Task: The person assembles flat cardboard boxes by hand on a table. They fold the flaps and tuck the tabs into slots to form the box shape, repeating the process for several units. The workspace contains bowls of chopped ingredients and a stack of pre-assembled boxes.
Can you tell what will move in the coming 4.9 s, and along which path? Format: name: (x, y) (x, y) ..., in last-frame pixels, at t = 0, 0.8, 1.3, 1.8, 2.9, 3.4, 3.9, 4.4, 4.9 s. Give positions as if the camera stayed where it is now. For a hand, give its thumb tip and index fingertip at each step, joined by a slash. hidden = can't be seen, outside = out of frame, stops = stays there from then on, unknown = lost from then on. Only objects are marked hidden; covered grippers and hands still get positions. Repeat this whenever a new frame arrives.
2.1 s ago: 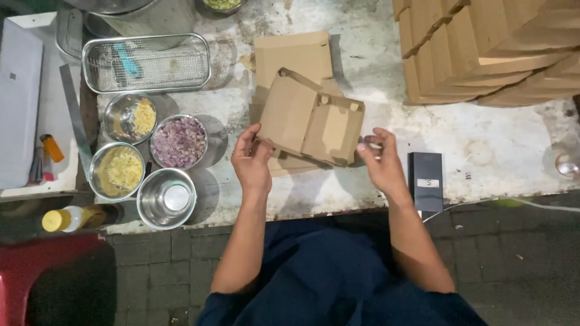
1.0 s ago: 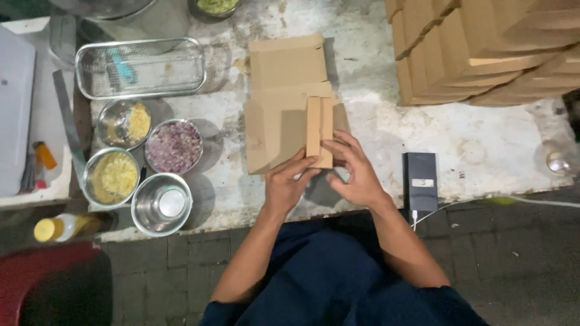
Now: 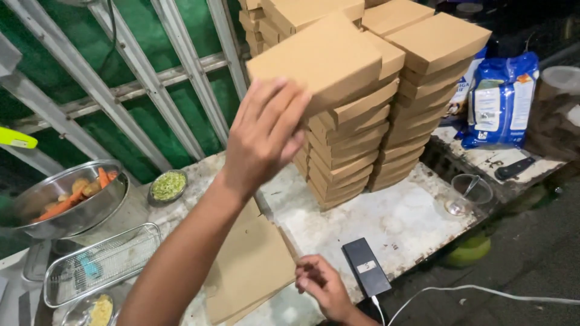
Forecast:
brown cardboard box: (315, 63) (329, 56) (329, 56) (329, 56) hidden hidden hidden hidden hidden
brown cardboard box blank: (249, 258) (249, 258) (249, 258) (249, 258) (223, 253) (224, 250) (225, 248) (221, 249) (225, 246)
left hand: (299, 119)/(306, 95) outside/(302, 300) unknown
right hand: (299, 280)/(298, 266) (265, 315)/(263, 312) outside (275, 307)/(275, 308) (272, 261)/(271, 251) (271, 262)/(272, 251) (260, 282)/(271, 251) stops

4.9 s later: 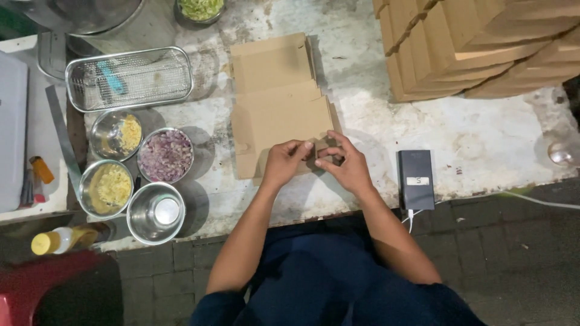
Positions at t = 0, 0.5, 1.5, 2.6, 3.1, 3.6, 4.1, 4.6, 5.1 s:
left hand: (310, 146)/(312, 149) (307, 149)/(309, 149) (308, 186)/(306, 176) (301, 169)/(299, 164) (305, 170)/(300, 157) (304, 165)/(305, 156) (308, 160)/(305, 154) (262, 158)/(261, 151) (280, 165)/(273, 153)
right hand: (315, 163)/(328, 132) (319, 162)/(326, 136) (315, 154)/(321, 151) (309, 164)/(315, 164) (306, 165)/(311, 167) (308, 165)/(306, 163) (303, 171)/(313, 166) (343, 137)/(342, 130) (311, 157)/(314, 159)

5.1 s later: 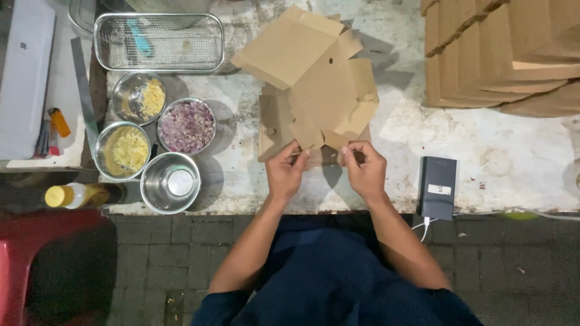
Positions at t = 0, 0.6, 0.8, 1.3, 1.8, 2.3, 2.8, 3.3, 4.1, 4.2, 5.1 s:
brown cardboard box blank: (315, 80) (323, 82) (324, 82) (330, 83) (326, 99) (330, 114) (312, 118) (311, 123) (308, 123) (310, 122) (377, 113)
left hand: (308, 151)/(303, 138) (319, 152)/(309, 138) (321, 154)/(313, 141) (325, 154)/(319, 143) (310, 156)/(306, 150) (303, 144)/(291, 133) (337, 112)/(341, 114) (345, 141)/(345, 138) (344, 145)/(346, 142) (344, 148)/(347, 144) (346, 143)/(332, 123)
right hand: (342, 149)/(344, 151) (327, 156)/(329, 147) (327, 156)/(328, 148) (328, 157)/(329, 150) (333, 170)/(333, 146) (348, 148)/(367, 130) (354, 144)/(358, 137) (357, 135)/(358, 141) (347, 140)/(348, 136) (344, 143)/(346, 137) (366, 156)/(368, 137)

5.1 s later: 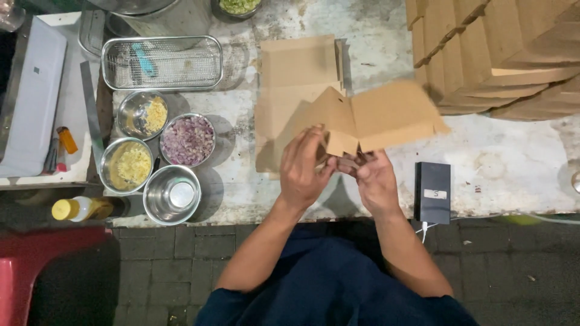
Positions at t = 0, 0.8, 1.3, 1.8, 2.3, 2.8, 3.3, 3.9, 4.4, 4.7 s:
brown cardboard box blank: (362, 122) (378, 160) (366, 161) (372, 151) (325, 145) (333, 158) (323, 128) (313, 133) (309, 136) (308, 137)
left hand: (335, 151)/(319, 132) (336, 152)/(335, 151) (336, 154)/(334, 153) (338, 154)/(339, 152) (290, 143)/(294, 138) (307, 146)/(310, 157) (355, 162)/(339, 146) (339, 154)/(339, 157) (338, 159)/(338, 160) (337, 161)/(337, 162)
right hand: (356, 163)/(358, 145) (345, 157)/(344, 141) (344, 150)/(352, 133) (358, 152)/(372, 139) (370, 154)/(395, 128) (363, 146)/(368, 143) (356, 157)/(359, 146) (348, 156)/(351, 156) (343, 159)/(348, 159) (342, 160)/(346, 160)

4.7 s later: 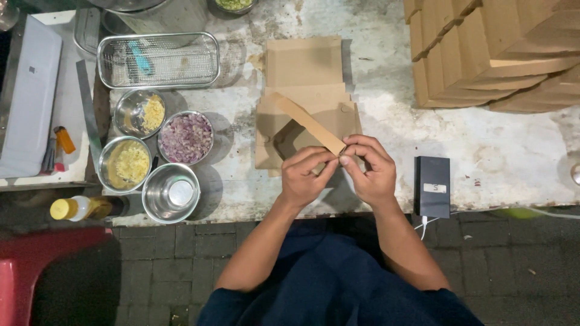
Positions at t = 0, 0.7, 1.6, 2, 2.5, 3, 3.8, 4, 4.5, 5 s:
brown cardboard box blank: (306, 132) (302, 141) (318, 149) (321, 159) (326, 180) (317, 169) (337, 182) (335, 182) (336, 178) (324, 174)
left hand: (336, 156)/(337, 156) (332, 157)/(339, 153) (295, 151)/(295, 150) (270, 154)/(264, 141) (306, 148)/(297, 126) (291, 141)/(269, 137) (325, 156)/(317, 151) (329, 156)/(320, 151) (332, 157)/(330, 155) (317, 154)/(312, 147)
right hand: (342, 155)/(345, 155) (335, 163)/(347, 141) (357, 150)/(371, 141) (370, 135)/(377, 136) (376, 133)/(373, 135) (379, 141)/(396, 133) (341, 155)/(347, 154) (336, 159)/(341, 159) (339, 155)/(346, 151) (332, 168)/(329, 150)

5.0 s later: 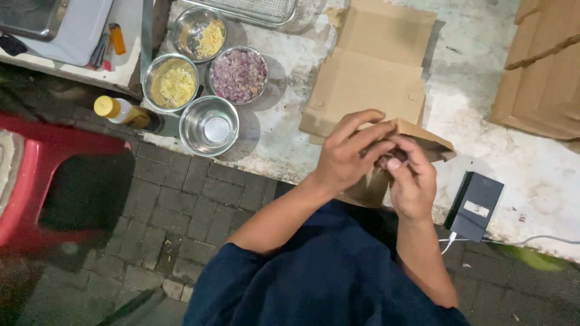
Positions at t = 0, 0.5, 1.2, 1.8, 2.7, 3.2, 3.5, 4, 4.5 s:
brown cardboard box blank: (385, 163) (391, 154) (362, 150) (363, 145) (362, 146) (368, 150) (372, 154) (374, 149) (371, 149)
left hand: (393, 140)/(392, 130) (371, 131)/(371, 125) (257, 94)/(258, 92) (242, 85)/(243, 84) (247, 84)/(250, 83) (194, 148)/(184, 154) (237, 171)/(240, 169) (425, 140)/(427, 140) (423, 142)/(424, 147)
right hand: (391, 159)/(394, 138) (457, 172)/(461, 179) (389, 166)/(409, 149) (392, 163)/(404, 149) (393, 163)/(400, 154) (412, 155)/(426, 139) (430, 150)/(438, 137) (429, 153)/(435, 145) (426, 153)/(431, 147)

